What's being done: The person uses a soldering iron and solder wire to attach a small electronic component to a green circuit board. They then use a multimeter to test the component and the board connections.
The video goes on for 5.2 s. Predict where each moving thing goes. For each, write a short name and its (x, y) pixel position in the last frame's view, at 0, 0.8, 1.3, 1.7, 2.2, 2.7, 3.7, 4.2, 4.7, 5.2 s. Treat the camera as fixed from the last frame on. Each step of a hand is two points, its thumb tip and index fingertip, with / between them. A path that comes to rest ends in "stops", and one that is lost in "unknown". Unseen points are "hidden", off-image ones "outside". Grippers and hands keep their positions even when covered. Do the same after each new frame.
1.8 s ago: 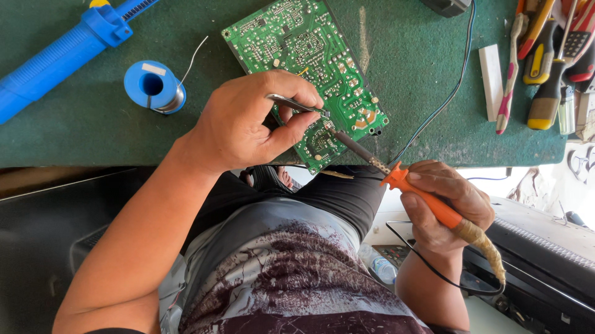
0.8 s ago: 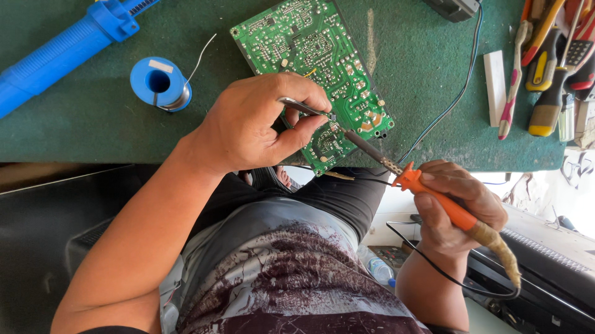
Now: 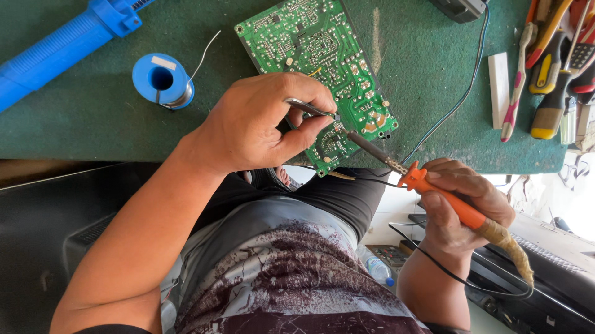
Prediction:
orange-handled soldering iron: (427, 186) (442, 188) (504, 187) (455, 169) (473, 112) (468, 91) (447, 93) (459, 94) (448, 102) (442, 102)
black tweezers: (310, 109) (306, 107) (293, 98) (244, 20) outside outside outside outside outside outside
tiny electronic component: (337, 118) (336, 116) (318, 103) (297, 52) outside outside outside outside outside outside
left hand: (326, 119)/(324, 102) (324, 116)/(321, 104) (316, 111)/(313, 95) (276, 34)/(247, 15) outside outside outside outside outside outside
right hand: (432, 195)/(436, 180) (452, 199)/(454, 188) (509, 186)/(516, 185) (468, 186)/(468, 167) (478, 130)/(481, 109) (456, 108)/(473, 92) (434, 111)/(453, 96) (441, 123)/(466, 102) (430, 137)/(448, 118) (424, 136)/(444, 117)

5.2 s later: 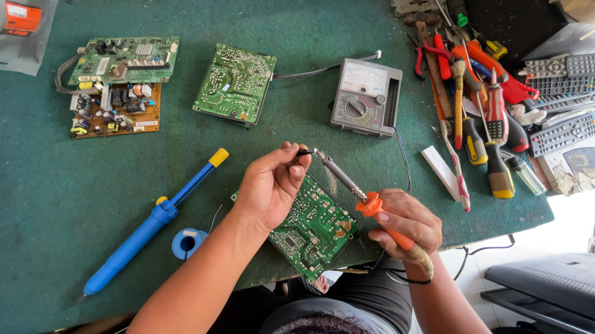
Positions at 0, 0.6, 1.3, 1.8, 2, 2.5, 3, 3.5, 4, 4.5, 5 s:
orange-handled soldering iron: (375, 210) (375, 210) (394, 209) (404, 209) (403, 207) (405, 208) (406, 208) (396, 211) (380, 228) (359, 290) (406, 271)
black tweezers: (297, 153) (297, 153) (285, 145) (269, 134) (273, 135) (199, 225) (210, 238) (109, 281) (159, 254) outside (218, 271)
blue spool of solder wire: (189, 245) (189, 245) (189, 245) (189, 245) (189, 245) (189, 245) (189, 245) (189, 245) (184, 246) outside (239, 284)
tiny electronic component: (315, 151) (315, 152) (311, 152) (310, 146) (310, 146) (234, 236) (241, 238) stops
left hand: (294, 149)/(290, 147) (294, 149)/(290, 146) (285, 142)/(278, 135) (283, 137)/(256, 121) (289, 139)/(264, 120) (215, 233)/(196, 212) (221, 244)/(207, 230) (134, 279)/(133, 264) (202, 248)/(174, 247) outside/(282, 316) (256, 294)/(232, 270)
right hand: (373, 236)/(380, 220) (372, 237)/(379, 221) (393, 234)/(397, 215) (408, 216)/(406, 205) (405, 213)/(407, 203) (409, 216)/(412, 203) (411, 215)/(414, 204) (401, 218)/(404, 206) (394, 246)/(391, 225) outside/(364, 321) (408, 297)/(410, 289)

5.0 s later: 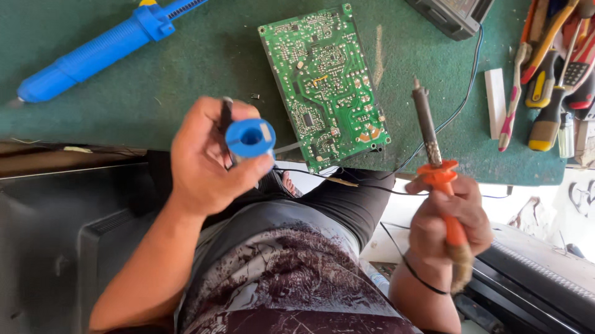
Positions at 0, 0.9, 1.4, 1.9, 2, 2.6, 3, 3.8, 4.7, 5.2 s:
orange-handled soldering iron: (441, 183) (410, 185) (403, 188) (391, 188) (392, 188) (390, 187) (390, 188) (391, 189) (477, 199) (408, 160)
black tweezers: (226, 116) (248, 111) (234, 104) (249, 116) (249, 118) (251, 119) (244, 120) (255, 124) (191, 115) (170, 62)
blue spool of solder wire: (250, 141) (272, 133) (259, 127) (266, 137) (266, 137) (268, 138) (265, 137) (269, 142) (227, 120) (187, 68)
left hand: (269, 159)/(245, 121) (294, 152)/(269, 113) (284, 144)/(281, 116) (290, 152)/(284, 127) (290, 153)/(284, 128) (291, 154)/(285, 129) (289, 154)/(283, 129) (293, 159)/(287, 135) (260, 123)/(226, 99) (214, 59)/(179, 56)
right hand: (430, 209)/(437, 201) (415, 193)/(425, 187) (408, 197)/(416, 191) (395, 196)/(402, 189) (393, 196)/(402, 188) (391, 195)/(399, 189) (392, 196)/(400, 189) (393, 196)/(401, 191) (489, 211)/(497, 214) (359, 183)/(402, 165)

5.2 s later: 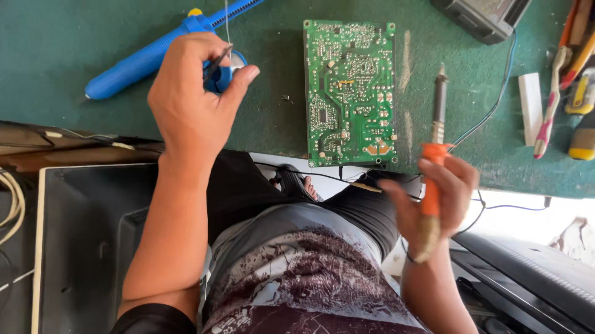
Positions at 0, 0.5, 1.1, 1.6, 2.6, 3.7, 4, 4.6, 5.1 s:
orange-handled soldering iron: (433, 161) (463, 99) (501, 107) (503, 119) (544, 131) outside outside stops
black tweezers: (214, 65) (272, 109) (274, 104) (271, 109) (257, 88) (259, 92) (263, 93) (251, 97) (251, 97)
blue spool of solder wire: (228, 71) (228, 59) stops
large green circuit board: (351, 92) (357, 54) (359, 58) stops
left hand: (251, 63)/(222, 59) (277, 111)/(278, 90) (289, 107)/(286, 87) (283, 111)/(287, 95) (281, 98)/(269, 76) (270, 87)/(272, 86) (272, 81)/(278, 80) (264, 166)/(252, 168) (323, 211)/(327, 199)
right hand: (383, 184)/(427, 166) (398, 115)/(447, 98) (438, 118)/(482, 119) (452, 130)/(483, 133) (523, 149)/(528, 146) outside outside (410, 206)/(418, 185) (479, 230)/(489, 219)

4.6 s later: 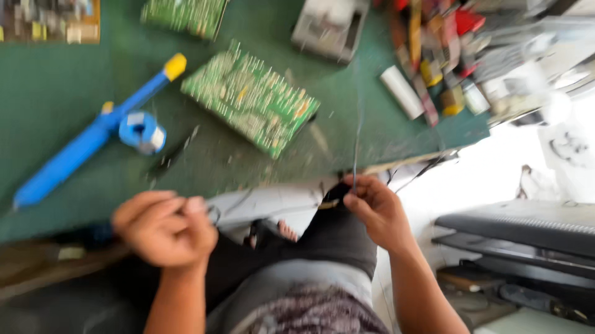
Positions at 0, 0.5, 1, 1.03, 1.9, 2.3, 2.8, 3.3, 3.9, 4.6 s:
large green circuit board: (251, 98) (251, 98) (251, 98) (251, 98) (246, 72) (254, 76) stops
red multimeter probe: hidden hidden (224, 253) (224, 253) (342, 145) (267, 150) (268, 154) (263, 156) stops
black multimeter probe: hidden hidden hidden hidden (163, 234) (192, 173) (188, 178) (201, 185) (207, 189) (207, 187)
left hand: (192, 204)/(184, 211) (277, 233)/(278, 221) (264, 284)/(260, 271) (270, 290)/(272, 275) (189, 203)/(184, 196) (207, 163)/(202, 152) (203, 170)/(205, 163) (213, 176)/(218, 169) (224, 181)/(228, 167) (224, 180)/(228, 166)
right hand: (349, 198)/(349, 179) (401, 193)/(402, 181) (376, 198)/(403, 177) (360, 209)/(379, 183) (313, 116)/(303, 113) (252, 154)/(252, 141) (253, 159)/(249, 152) (247, 160)/(242, 155) (256, 164)/(247, 158) (256, 163)/(249, 159)

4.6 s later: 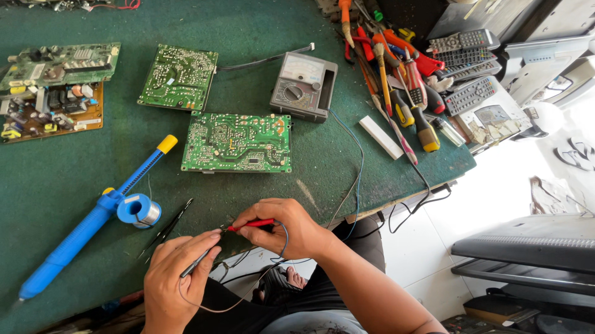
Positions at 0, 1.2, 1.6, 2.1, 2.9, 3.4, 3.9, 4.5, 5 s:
left hand: (215, 249)/(218, 235) (200, 244)/(205, 239) stops

